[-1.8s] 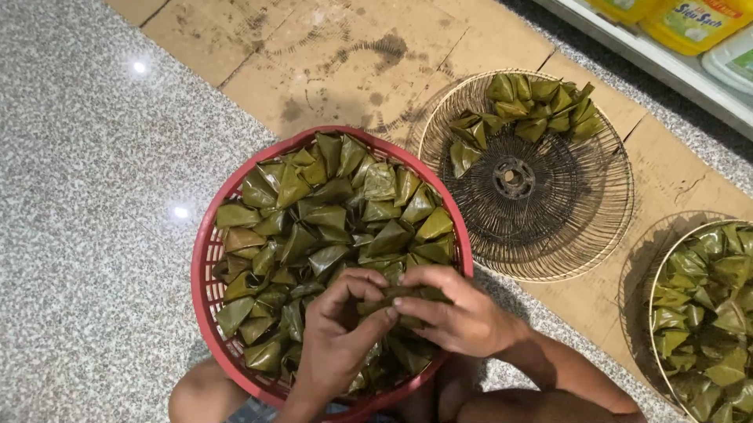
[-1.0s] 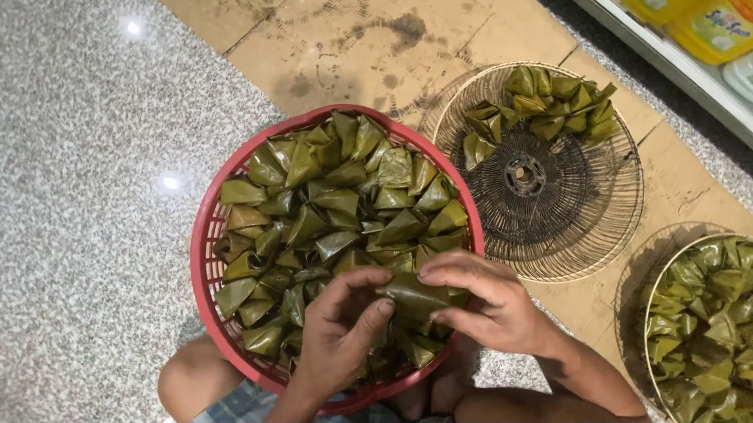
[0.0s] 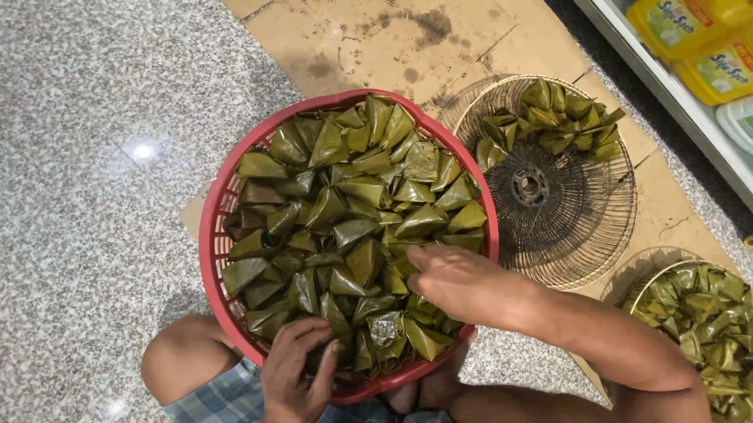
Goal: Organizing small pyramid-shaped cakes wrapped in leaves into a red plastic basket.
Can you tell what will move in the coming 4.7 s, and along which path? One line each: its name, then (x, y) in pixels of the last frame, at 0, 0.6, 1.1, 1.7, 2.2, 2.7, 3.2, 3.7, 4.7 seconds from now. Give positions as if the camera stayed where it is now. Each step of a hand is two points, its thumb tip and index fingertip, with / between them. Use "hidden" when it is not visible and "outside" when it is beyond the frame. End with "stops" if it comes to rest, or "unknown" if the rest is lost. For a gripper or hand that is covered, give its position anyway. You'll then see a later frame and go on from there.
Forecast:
leaf-wrapped pyramid cake: (489, 154) (489, 154) (489, 158) (439, 256) (403, 269) (404, 265) stops
leaf-wrapped pyramid cake: (499, 129) (499, 129) (499, 129) (499, 129) (499, 129) (499, 129) (499, 129) (497, 126) (421, 325)
left hand: (336, 347)/(327, 336) (330, 345)/(322, 336) (336, 339)/(327, 332) (335, 347)/(327, 330) (335, 342)/(325, 326) (338, 341)/(327, 327) (337, 341)/(326, 329) (339, 343)/(330, 330) (414, 369)/(387, 297)
right hand: (444, 286)/(436, 286) (530, 154)/(532, 146) (483, 167)/(499, 154) (439, 265)/(420, 243) (424, 284)/(390, 282) (412, 300)/(407, 295) (523, 139)/(522, 128) (492, 142)/(517, 103) (430, 350)/(419, 302)

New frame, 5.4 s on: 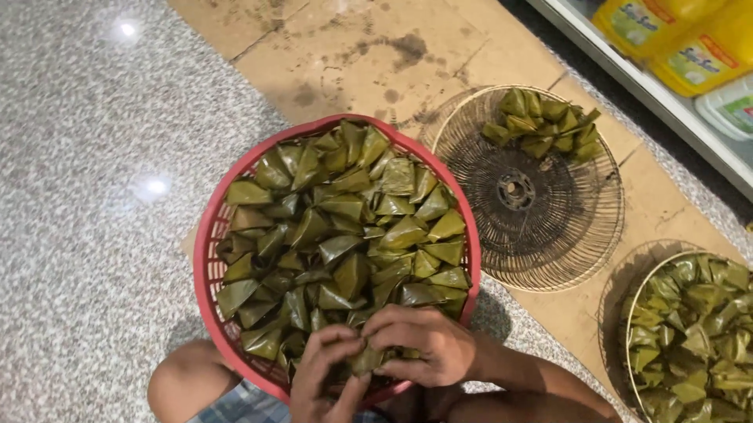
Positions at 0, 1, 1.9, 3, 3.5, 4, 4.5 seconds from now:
leaf-wrapped pyramid cake: (369, 356) (381, 344) (412, 272) (377, 286) (369, 285) (387, 266) (387, 266)
leaf-wrapped pyramid cake: (497, 134) (497, 134) (497, 134) (497, 134) (497, 134) (503, 119) (501, 125)
left hand: (366, 374)/(361, 349) (374, 376)/(377, 367) (297, 334)/(276, 319) (350, 288)/(348, 278) (353, 305)/(347, 281) (305, 327)/(269, 307) (297, 327)/(259, 313)
right hand: (381, 371)/(373, 352) (388, 364)/(383, 353) (427, 287)/(417, 279) (395, 283)/(388, 287) (396, 294)/(383, 282) (508, 142)/(509, 118) (514, 130)/(509, 126)

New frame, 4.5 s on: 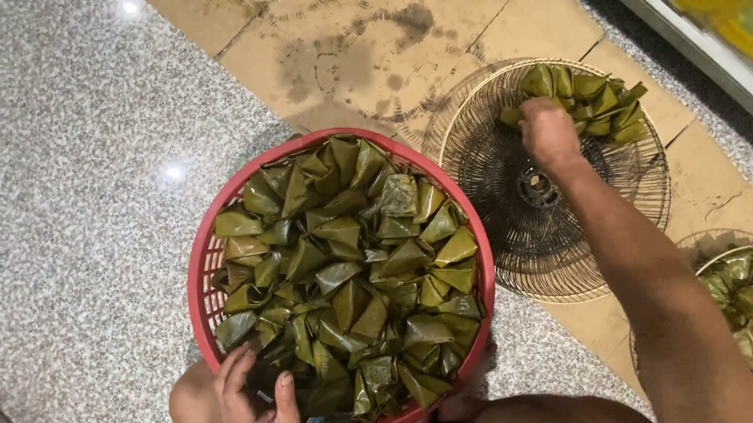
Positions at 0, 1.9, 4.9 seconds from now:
leaf-wrapped pyramid cake: (514, 118) (340, 419) hidden
left hand: (287, 373)/(247, 360) outside (345, 381)/(325, 360)
right hand: (529, 121)/(524, 117) outside/(336, 408) (593, 196)/(588, 197)

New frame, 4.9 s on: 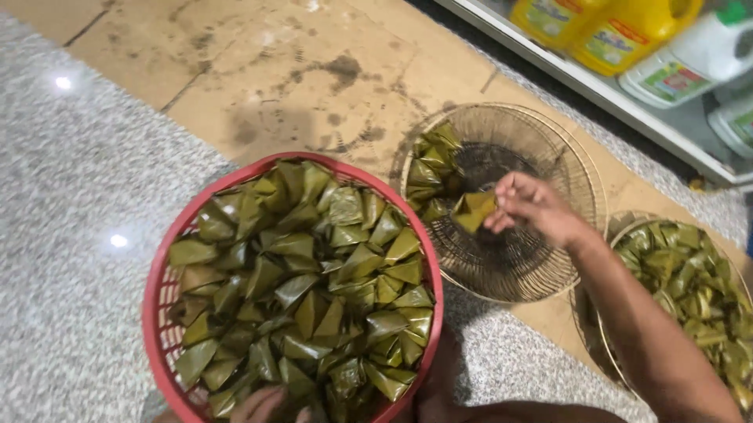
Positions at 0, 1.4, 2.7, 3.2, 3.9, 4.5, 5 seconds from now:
leaf-wrapped pyramid cake: (474, 211) (354, 402) outside outside outside outside outside
leaf-wrapped pyramid cake: hidden hidden hidden hidden (441, 213) (438, 209) (418, 247)
left hand: (305, 411)/(283, 392) (357, 420)/(342, 389) outside outside outside outside outside/(292, 387)
right hand: (501, 197)/(497, 199) (380, 421)/(362, 385) outside/(299, 399) (357, 399)/(327, 362) (470, 189)/(470, 190) (431, 225)/(444, 205) (430, 269)/(422, 232)

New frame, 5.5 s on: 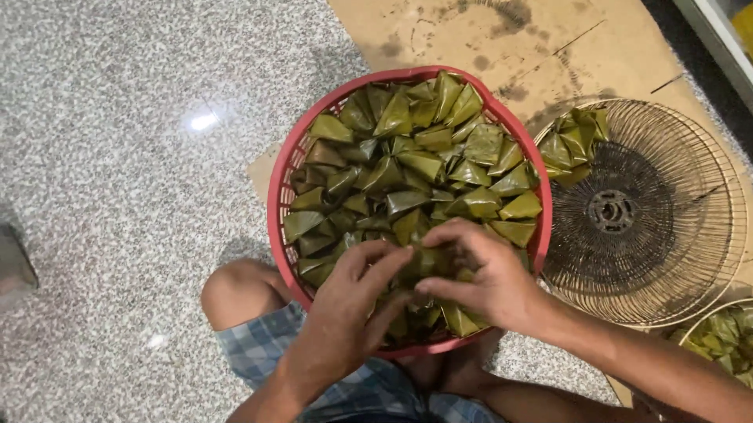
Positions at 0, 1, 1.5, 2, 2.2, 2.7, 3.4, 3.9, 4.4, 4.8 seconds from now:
leaf-wrapped pyramid cake: (426, 266) (342, 300) (338, 299) (329, 296) (332, 298) (329, 293) (329, 293) hidden hidden hidden
leaf-wrapped pyramid cake: hidden hidden hidden hidden hidden hidden (578, 182) (524, 233) (434, 281) (340, 278)
left hand: (406, 303)/(410, 251) (328, 332)/(342, 308) (349, 335)/(338, 308) (314, 325)/(327, 296) (331, 331)/(326, 306) (325, 327)/(324, 299) (289, 277)/(289, 267) (409, 305)/(407, 259) (420, 316)/(405, 286) (335, 305)/(321, 285)
right hand: (428, 282)/(423, 245) (530, 218)/(532, 186) (619, 160)/(621, 156) (622, 173)/(628, 169) (619, 173)/(626, 169) (567, 184)/(575, 170) (541, 200)/(542, 182) (517, 256)/(522, 220) (438, 307)/(426, 246) (491, 265)/(484, 226)

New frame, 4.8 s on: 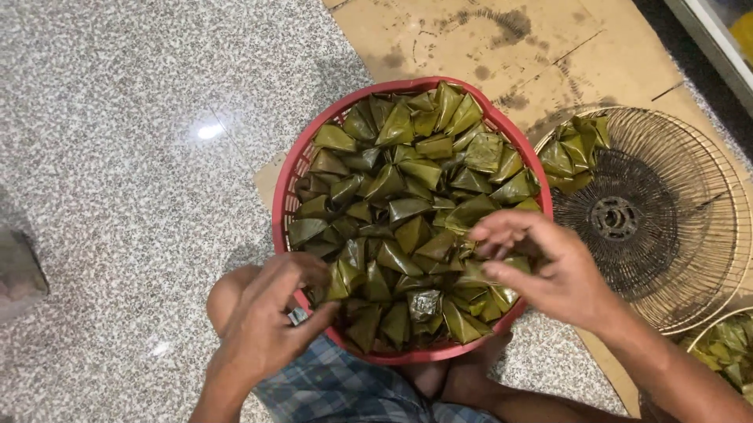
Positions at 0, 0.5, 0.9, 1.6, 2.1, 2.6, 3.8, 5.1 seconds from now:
leaf-wrapped pyramid cake: (341, 281) (349, 300) (342, 293) (348, 297) (348, 297) hidden hidden hidden
leaf-wrapped pyramid cake: (557, 161) (557, 161) (557, 161) (557, 161) (545, 165) (566, 165) (436, 299) (419, 281)
left hand: (335, 307)/(322, 287) (343, 311)/(343, 308) (351, 326)/(360, 309) (351, 298)/(357, 286) (311, 281)/(309, 275) (372, 297)/(371, 257) (427, 315)/(412, 311) (386, 301)/(383, 259)
right hand: (489, 266)/(481, 227) (499, 260)/(494, 223) (518, 219)/(516, 194) (557, 173)/(583, 148) (539, 183)/(550, 147) (539, 187)/(582, 146) (435, 314)/(436, 313) (457, 285)/(435, 255)

